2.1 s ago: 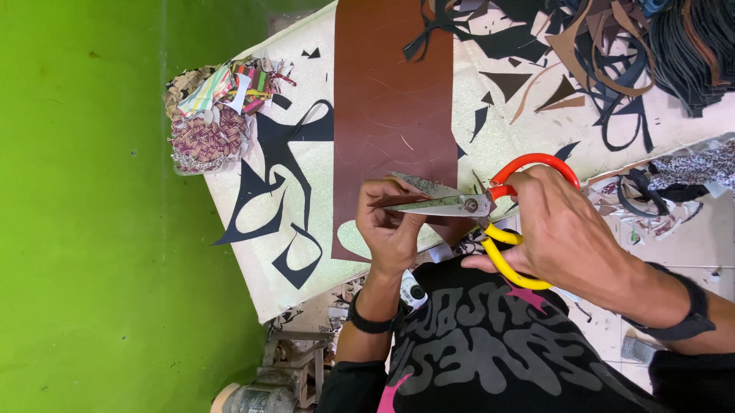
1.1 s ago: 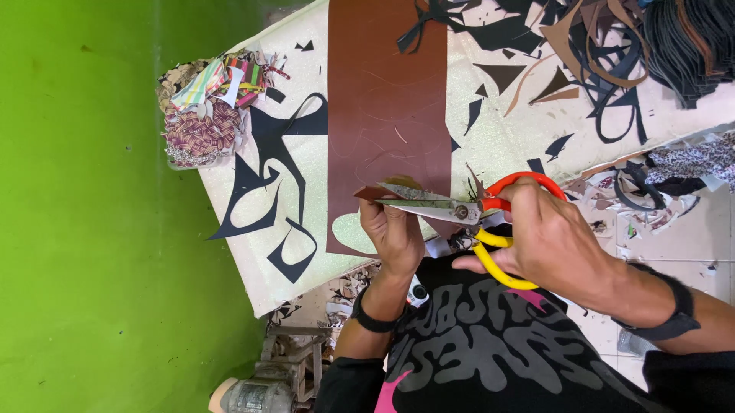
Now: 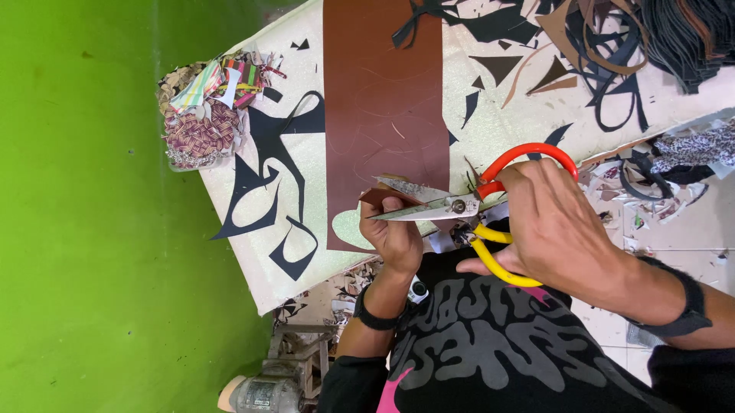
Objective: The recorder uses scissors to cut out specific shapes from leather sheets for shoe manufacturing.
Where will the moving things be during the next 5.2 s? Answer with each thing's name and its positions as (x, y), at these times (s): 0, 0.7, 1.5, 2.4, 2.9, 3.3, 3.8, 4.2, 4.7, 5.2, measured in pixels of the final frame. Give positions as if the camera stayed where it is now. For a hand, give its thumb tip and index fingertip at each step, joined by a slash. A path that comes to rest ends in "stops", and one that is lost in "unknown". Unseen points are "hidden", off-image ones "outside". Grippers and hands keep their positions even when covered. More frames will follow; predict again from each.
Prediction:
red and yellow handled scissors: (469, 206) (467, 207) (468, 204) (494, 185) (462, 157) (444, 145) (410, 179) stops
teardrop-shaped brown leather piece: (411, 206) (413, 202) (419, 204) (411, 200) (402, 197) (413, 178) (493, 125) outside outside outside
left hand: (392, 202)/(398, 198) (392, 206)/(396, 202) (393, 195)/(403, 185) (402, 171)/(398, 161) (386, 172)/(387, 163) (398, 163)/(394, 156) (471, 126)/(451, 126) (718, 96)/(703, 69) outside (574, 68)/(572, 56)
right hand: (466, 274)/(507, 182) (469, 262)/(510, 193) (473, 274)/(503, 194) (492, 218)/(504, 197) (461, 172)/(481, 156) (452, 161)/(454, 136) (519, 153)/(505, 132) outside outside outside

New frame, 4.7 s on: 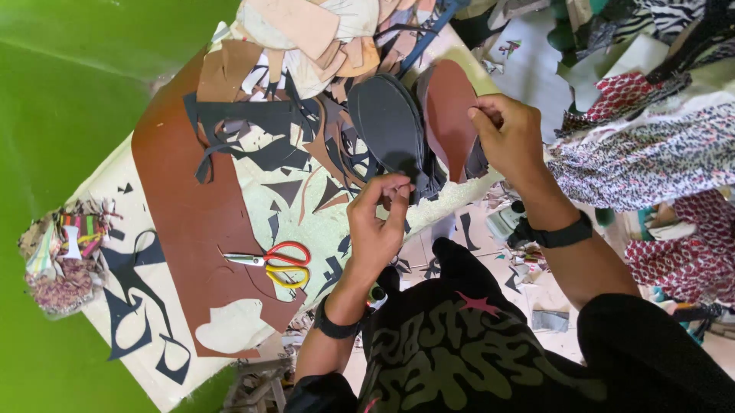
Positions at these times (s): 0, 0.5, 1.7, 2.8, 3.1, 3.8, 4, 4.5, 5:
red and yellow handled scissors: (268, 262) (268, 262) (279, 228) (286, 269) (277, 263) (293, 297) (278, 300) (258, 291) (262, 289)
teardrop-shaped brown leather piece: (451, 112) (438, 103) hidden hidden hidden hidden hidden hidden hidden
large brown leather sheet: (197, 212) (197, 212) (197, 212) (224, 226) (200, 240) (205, 242) (210, 242) (198, 254) (206, 251)
left hand: (405, 187)/(404, 179) (263, 239)/(257, 231) (270, 291)/(245, 281) (220, 285)/(225, 285) (216, 283)/(215, 277) (228, 294)/(224, 287) (230, 293)/(230, 290) (212, 296)/(210, 290) (224, 293)/(225, 285)
right hand: (472, 112)/(476, 106) (483, 129)/(478, 119) (287, 251)/(295, 240) (290, 295)/(284, 278) (285, 296)/(279, 284) (289, 326)/(294, 308) (272, 328)/(282, 311) (249, 315)/(268, 306) (251, 304)/(266, 307)

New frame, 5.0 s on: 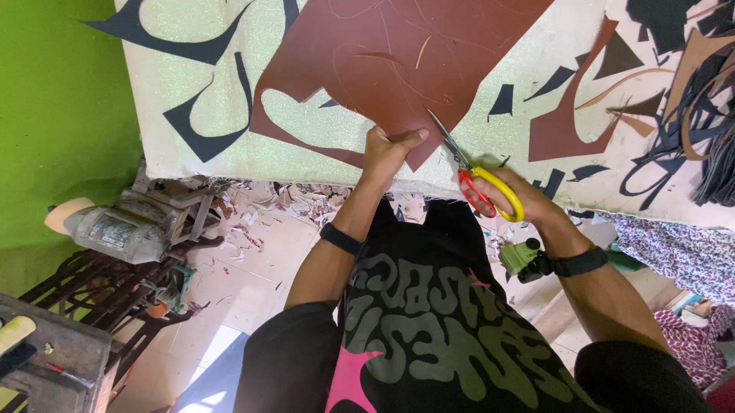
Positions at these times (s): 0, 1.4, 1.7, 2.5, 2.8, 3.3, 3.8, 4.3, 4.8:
red and yellow handled scissors: (466, 168) (449, 141) (450, 140) (483, 121) (466, 96) (512, 146) (493, 178) (449, 137) (449, 136)
large brown leather sheet: (404, 57) (416, 42) (423, 32) (437, 28) (429, 26) (433, 29) (416, 40) (416, 33) (429, 34)
left hand: (424, 134)/(418, 123) (426, 136)/(425, 127) (428, 134)/(426, 127) (426, 138)/(424, 136) (420, 140)/(419, 138) (418, 134)/(417, 133) (412, 132)/(406, 131) (414, 133)/(415, 130) (406, 110)/(413, 111)
right hand: (475, 180)/(463, 191) (454, 147)/(443, 165) (454, 150)/(448, 166) (493, 145)/(490, 145) (480, 109)/(478, 118) (532, 159)/(519, 165) (513, 184)/(484, 207) (452, 141)/(436, 163) (454, 140)/(446, 173)

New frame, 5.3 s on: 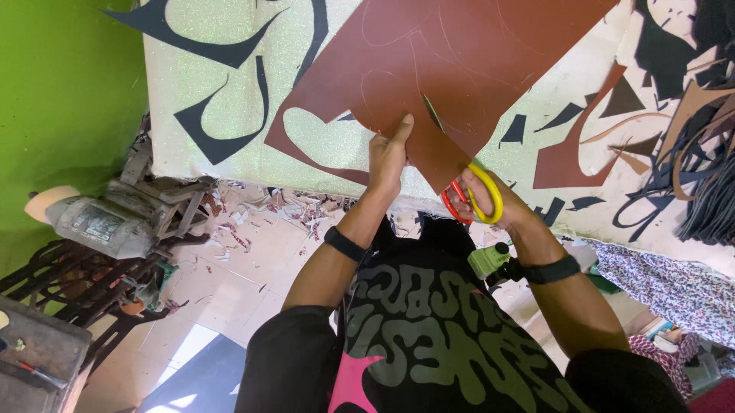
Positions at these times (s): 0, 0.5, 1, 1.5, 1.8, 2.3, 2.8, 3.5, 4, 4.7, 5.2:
red and yellow handled scissors: (462, 166) (462, 162) (459, 157) (458, 153) (458, 151) (457, 144) (457, 137) (459, 129) (456, 120) (450, 114) (452, 104)
large brown leather sheet: (454, 60) (455, 58) (452, 57) (452, 57) (456, 54) (452, 51) (455, 47) (460, 43) (457, 33) (463, 25) (467, 16)
right hand: (464, 166)/(454, 186) (461, 156)/(455, 185) (449, 155)/(453, 181) (450, 152)/(451, 170) (451, 152)/(451, 171) (453, 148)/(455, 166) (459, 142)/(463, 159) (467, 131)/(470, 149) (469, 123)/(469, 139) (462, 112)/(458, 131) (465, 110)/(458, 129)

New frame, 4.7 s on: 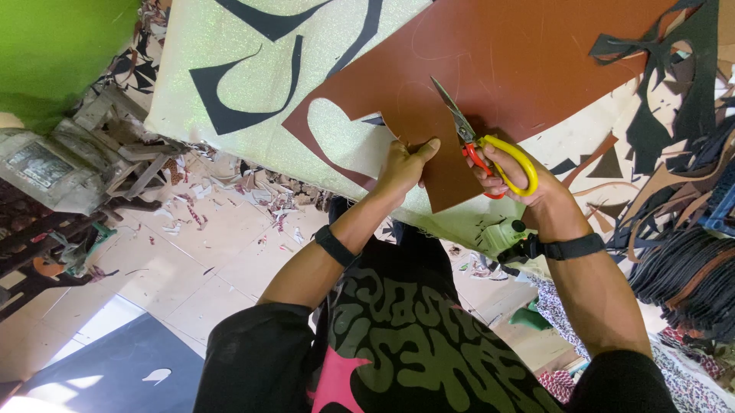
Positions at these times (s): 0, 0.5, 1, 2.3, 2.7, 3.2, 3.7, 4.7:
red and yellow handled scissors: (473, 141) (479, 133) (476, 128) (476, 114) (482, 111) (485, 102) (481, 99) (485, 89)
large brown leather sheet: (511, 63) (518, 56) (516, 51) (526, 45) (531, 42) (537, 33) (536, 28) (525, 26)
left hand: (437, 141)/(436, 143) (438, 141)/(437, 140) (436, 142)/(435, 142) (440, 145)/(439, 144) (441, 147)/(437, 147) (442, 148)/(440, 151) (440, 148)/(438, 146) (440, 168)/(439, 161)
right hand: (486, 143)/(475, 160) (490, 142)/(476, 157) (488, 136)/(479, 154) (488, 121)/(476, 140) (494, 118)/(483, 137) (497, 107)/(506, 131) (495, 98)/(501, 123) (505, 93)/(502, 107)

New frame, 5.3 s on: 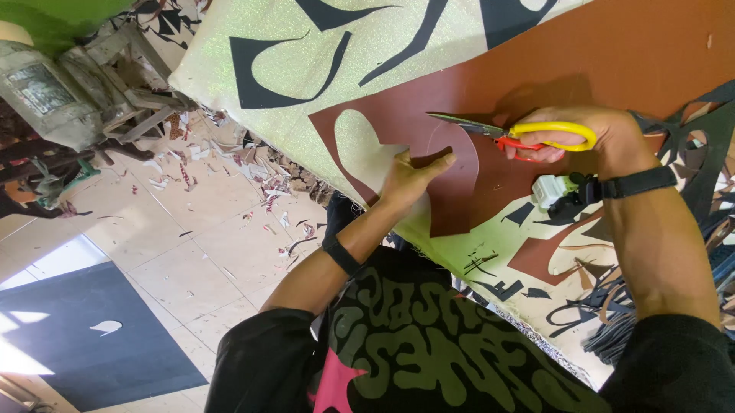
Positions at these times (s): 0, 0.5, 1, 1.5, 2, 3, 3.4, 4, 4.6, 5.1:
red and yellow handled scissors: (504, 134) (496, 132) (503, 126) (509, 128) (512, 130) (527, 254) (508, 257) (500, 245) (502, 264) (402, 250)
large brown leather sheet: (563, 75) (560, 73) (559, 71) (568, 65) (582, 63) (515, 135) (508, 146) (509, 139) (517, 136) (503, 129)
left hand: (450, 161)/(448, 153) (450, 158)/(447, 153) (448, 161)/(446, 152) (442, 170)/(443, 156) (435, 167)/(439, 138) (437, 167)/(437, 169) (444, 185)/(445, 182) (433, 171)/(439, 169) (421, 145)/(424, 139) (414, 150)/(413, 149)
right hand: (524, 148)/(516, 159) (505, 132)/(499, 152) (526, 136)/(513, 147) (537, 134)/(525, 143) (537, 145)/(529, 144) (507, 282)/(497, 252) (477, 260)/(490, 254) (461, 256)/(477, 246) (482, 274)/(485, 273) (394, 274)/(388, 255)

